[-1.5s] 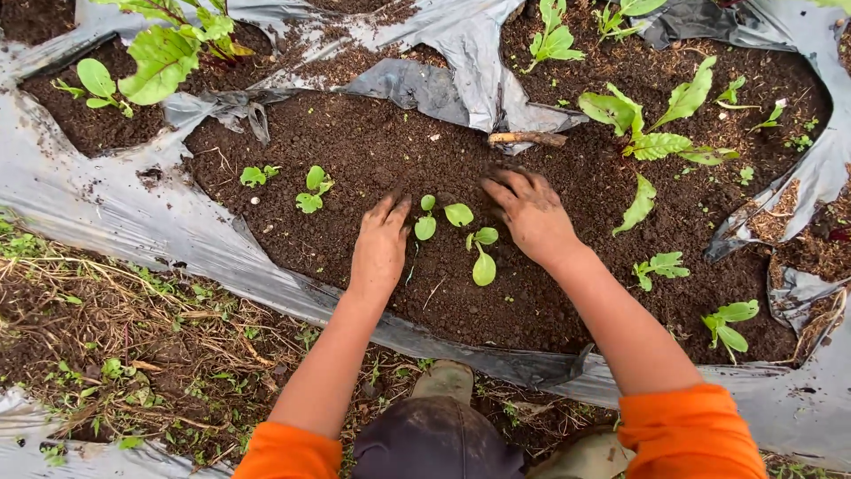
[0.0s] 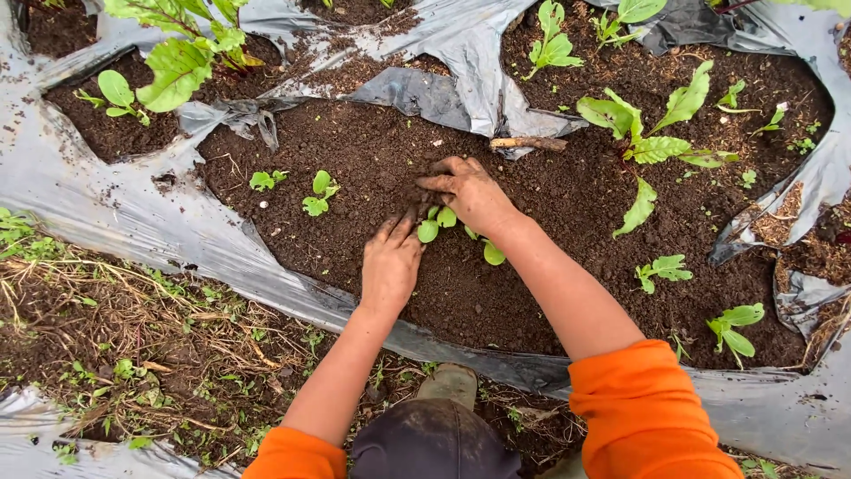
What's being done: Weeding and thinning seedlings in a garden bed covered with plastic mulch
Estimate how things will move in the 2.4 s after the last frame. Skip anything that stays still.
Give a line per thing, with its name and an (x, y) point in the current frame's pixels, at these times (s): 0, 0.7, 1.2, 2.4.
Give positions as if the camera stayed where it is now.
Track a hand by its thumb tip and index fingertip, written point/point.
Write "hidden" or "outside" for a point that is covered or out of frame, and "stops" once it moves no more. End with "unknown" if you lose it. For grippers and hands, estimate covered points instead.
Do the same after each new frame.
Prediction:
left hand: (420, 247)/(418, 238) (446, 277)/(449, 262) (448, 128)/(443, 102) (446, 135)/(436, 103)
right hand: (450, 193)/(425, 182) (537, 269)/(515, 249) (578, 135)/(572, 114) (579, 64)/(568, 19)

